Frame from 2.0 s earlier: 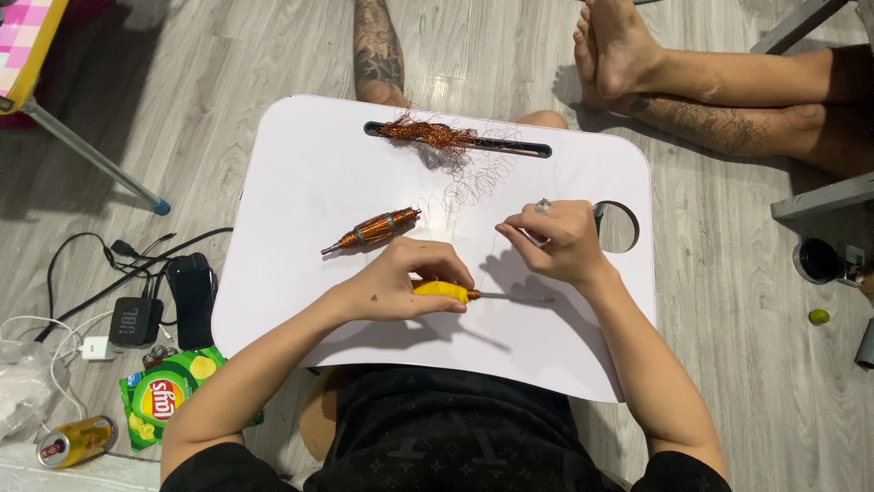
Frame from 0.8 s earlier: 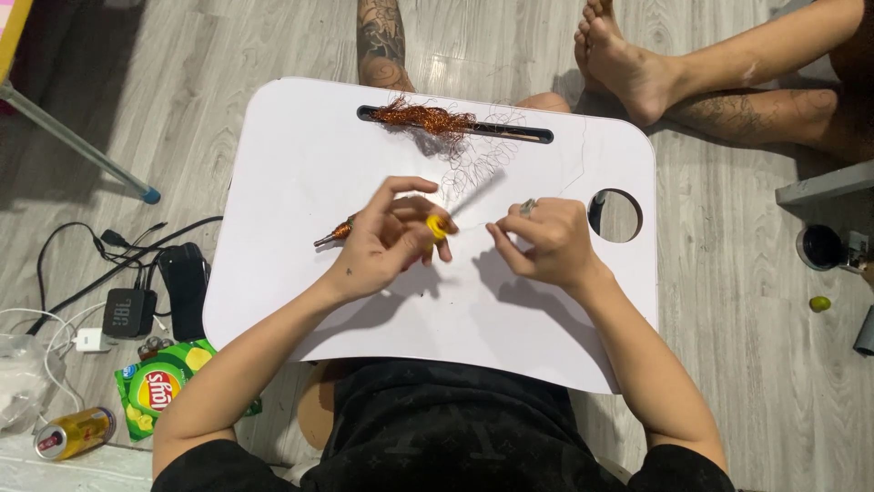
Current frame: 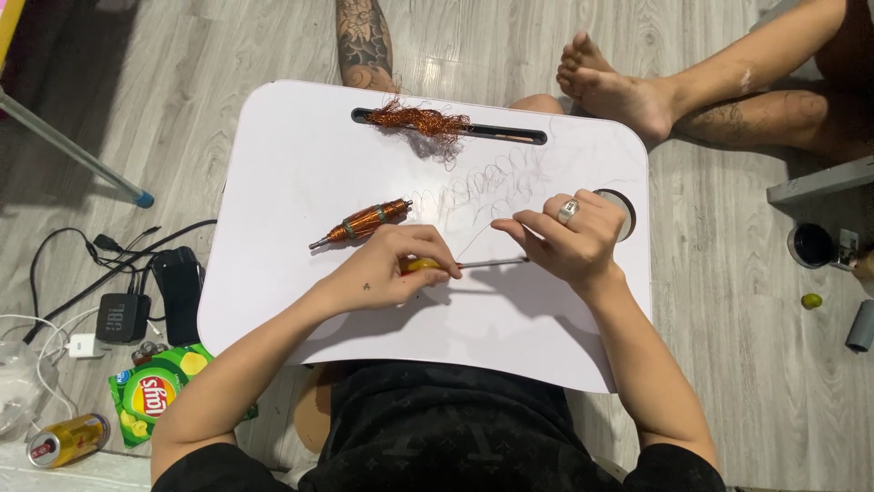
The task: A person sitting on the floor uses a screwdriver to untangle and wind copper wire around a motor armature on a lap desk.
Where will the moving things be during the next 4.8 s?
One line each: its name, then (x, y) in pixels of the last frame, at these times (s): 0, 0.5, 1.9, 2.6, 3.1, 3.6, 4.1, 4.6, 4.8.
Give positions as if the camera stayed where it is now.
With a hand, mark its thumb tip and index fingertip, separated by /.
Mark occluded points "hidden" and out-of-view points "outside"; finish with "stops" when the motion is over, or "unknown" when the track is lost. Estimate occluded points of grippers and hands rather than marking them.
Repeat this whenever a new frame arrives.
yellow and red screwdriver: (448, 267) (409, 197) (461, 290) (414, 204) (460, 295) (426, 233) (434, 240) (460, 298) (435, 257)
left hand: (446, 275)/(456, 274) (397, 198)/(409, 176) (452, 295)/(470, 220) (413, 201)/(419, 193) (451, 300)/(469, 224) (432, 241)/(438, 231) (428, 250)/(426, 251) (460, 308)/(475, 290) (440, 264)/(449, 259)
right hand: (503, 214)/(525, 221) (485, 228)/(496, 242) (500, 209)/(511, 225) (506, 210)/(518, 221) (492, 202)/(504, 218) (502, 211)/(514, 219) (489, 216)/(505, 232) (492, 227)/(506, 233) (496, 230)/(508, 236)

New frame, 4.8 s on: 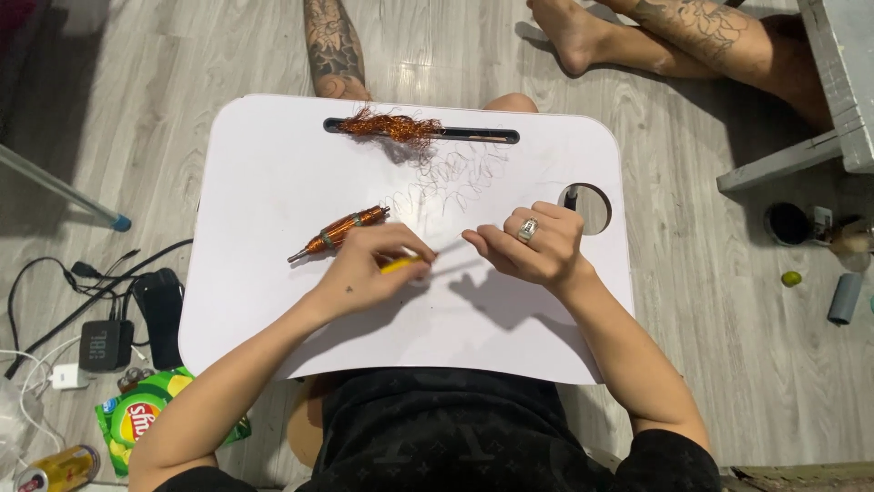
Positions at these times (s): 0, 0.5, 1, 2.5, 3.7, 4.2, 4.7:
yellow and red screwdriver: (418, 260) (422, 238) (430, 272) (451, 287) (394, 211) (427, 291) (373, 207)
thin crinkled copper wire strand: (462, 178) (471, 181) (458, 182) (479, 181) (457, 186) (434, 189) (433, 183)
left hand: (424, 267)/(432, 261) (413, 253)/(420, 249) (429, 281)/(435, 268) (443, 297)/(437, 247) (390, 220)/(386, 214) (428, 301)/(430, 284) (387, 212)/(374, 202)
right hand: (475, 230)/(488, 235) (458, 238)/(470, 247) (459, 240)/(472, 245) (464, 237)/(483, 246) (458, 234)/(467, 243) (467, 219)/(473, 229) (459, 228)/(463, 232)

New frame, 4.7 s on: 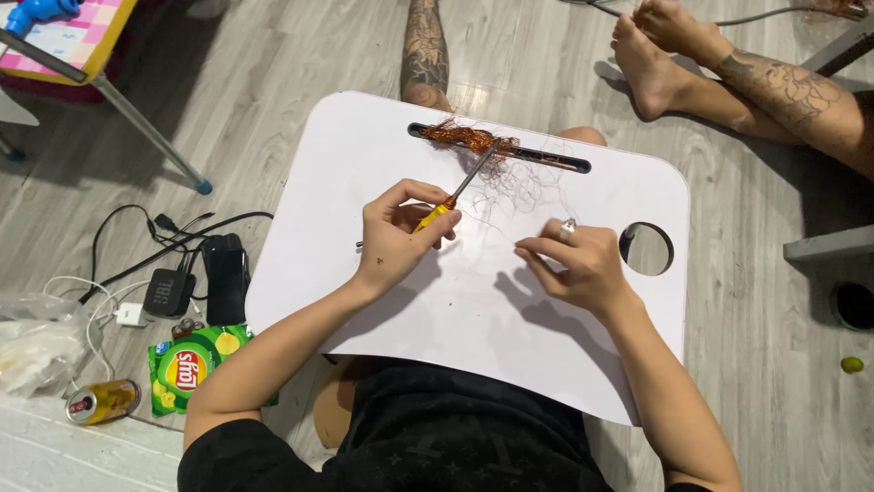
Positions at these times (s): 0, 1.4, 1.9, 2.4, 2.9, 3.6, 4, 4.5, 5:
yellow and red screwdriver: (444, 209) (478, 263) (487, 300) (465, 226) (468, 218) (488, 275) (486, 290) (463, 227) (492, 266)
thin crinkled copper wire strand: (505, 195) (519, 201) (522, 203) (542, 213) (533, 219) (522, 210) (522, 213) (532, 221) (527, 209)
left hand: (456, 216)/(445, 204) (485, 282)/(480, 254) (482, 312)/(492, 262) (468, 236)/(473, 230) (469, 223)/(474, 220) (489, 285)/(494, 269) (483, 307)/(490, 261) (464, 240)/(472, 235) (489, 275)/(492, 239)
right hand: (522, 243)/(525, 248) (494, 260)/(484, 261) (515, 242)/(516, 245) (526, 247)/(525, 255) (521, 249)/(517, 257) (520, 243)/(521, 247) (511, 259)/(515, 264) (508, 264)/(499, 266) (518, 242)/(515, 242)

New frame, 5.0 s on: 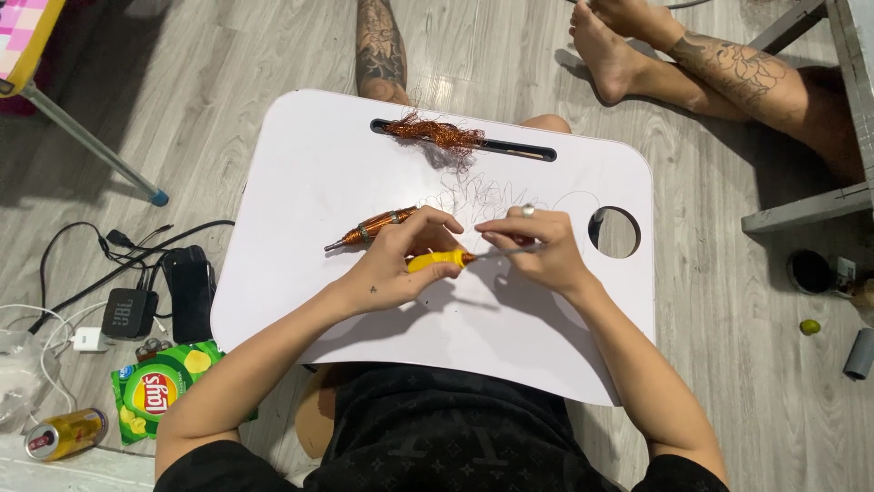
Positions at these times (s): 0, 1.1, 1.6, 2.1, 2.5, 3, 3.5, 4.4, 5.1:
yellow and red screwdriver: (460, 258) (421, 203) (426, 206) (425, 210) (463, 286) (462, 297) (456, 277) (457, 255) (443, 225)
left hand: (457, 268)/(458, 231) (424, 211)/(426, 207) (433, 220)/(429, 196) (433, 225)/(429, 195) (466, 300)/(473, 283) (459, 310)/(472, 259) (458, 289)/(463, 276) (453, 259)/(457, 267) (443, 229)/(453, 231)
right hand: (485, 233)/(482, 233) (489, 245)/(492, 251) (488, 242)/(490, 249) (489, 242)/(491, 248) (495, 233)/(498, 239) (495, 241)/(493, 246) (492, 244)/(495, 245) (492, 239)/(491, 243) (494, 230)/(486, 221)

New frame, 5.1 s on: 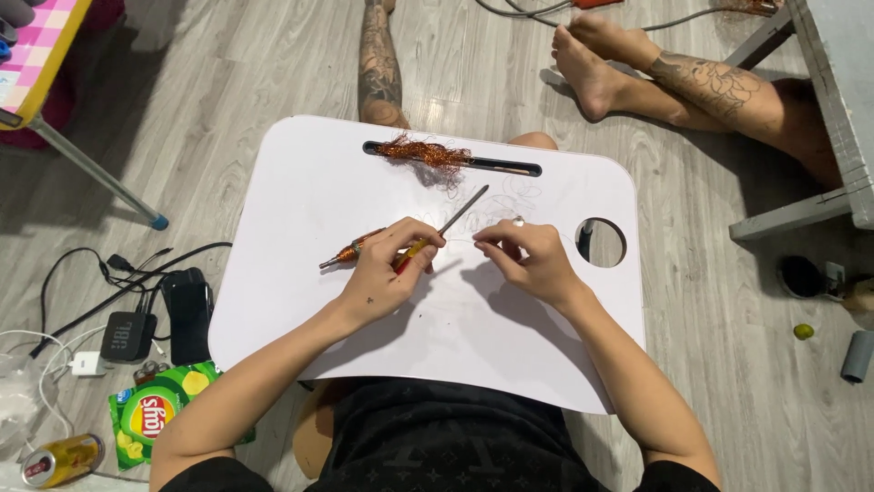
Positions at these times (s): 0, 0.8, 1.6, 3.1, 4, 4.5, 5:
yellow and red screwdriver: (433, 239) (451, 274) (445, 315) (451, 319) (444, 310) (388, 276) (325, 278)
thin crinkled copper wire strand: (489, 210) (484, 211) (481, 213) (473, 227) (490, 224) (501, 228) (499, 230)
left hand: (433, 243)/(442, 244) (452, 278)/(460, 266) (446, 326)/(451, 312) (446, 318)/(455, 281) (445, 326)/(425, 313) (388, 286)/(376, 272) (326, 294)/(320, 278)
right hand: (482, 243)/(475, 234) (475, 250)/(471, 246) (478, 246)/(505, 252) (495, 218)/(506, 232) (536, 200)/(532, 194) (568, 197)/(559, 190) (560, 205)/(554, 199)

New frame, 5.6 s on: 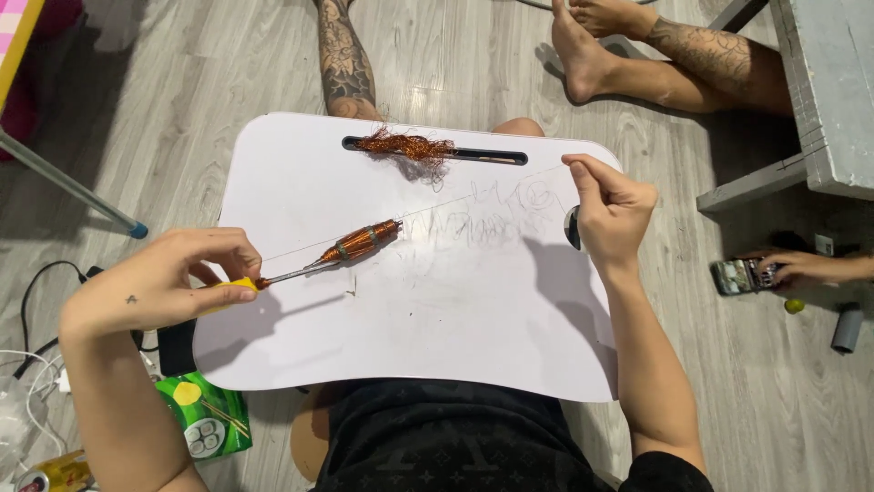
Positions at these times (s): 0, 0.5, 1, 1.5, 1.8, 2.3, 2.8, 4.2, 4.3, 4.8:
yellow and red screwdriver: (254, 284) (366, 244) (424, 252) (416, 231) (420, 236) (429, 259) (438, 287) (448, 302) (447, 305) (412, 237)
thin crinkled copper wire strand: (485, 216) (483, 221) (491, 198) (512, 190) (503, 195) (493, 197) (482, 200) (482, 217) (483, 218) (507, 197)
left hand: (250, 300)/(244, 285) (364, 254)/(365, 244) (421, 265)/(429, 264) (415, 236)/(427, 234) (421, 243)/(431, 238) (431, 271)/(443, 244) (441, 296)/(451, 279) (447, 312)/(456, 250) (446, 314)/(454, 246) (415, 243)/(413, 235)
right hand: (576, 165)/(571, 155) (570, 191)/(581, 122) (449, 265)/(438, 267) (457, 247)/(454, 252) (448, 257)/(444, 256) (452, 257)/(448, 260) (458, 249)/(454, 250) (464, 251)/(466, 251) (463, 250)/(467, 252) (464, 258)/(458, 255)

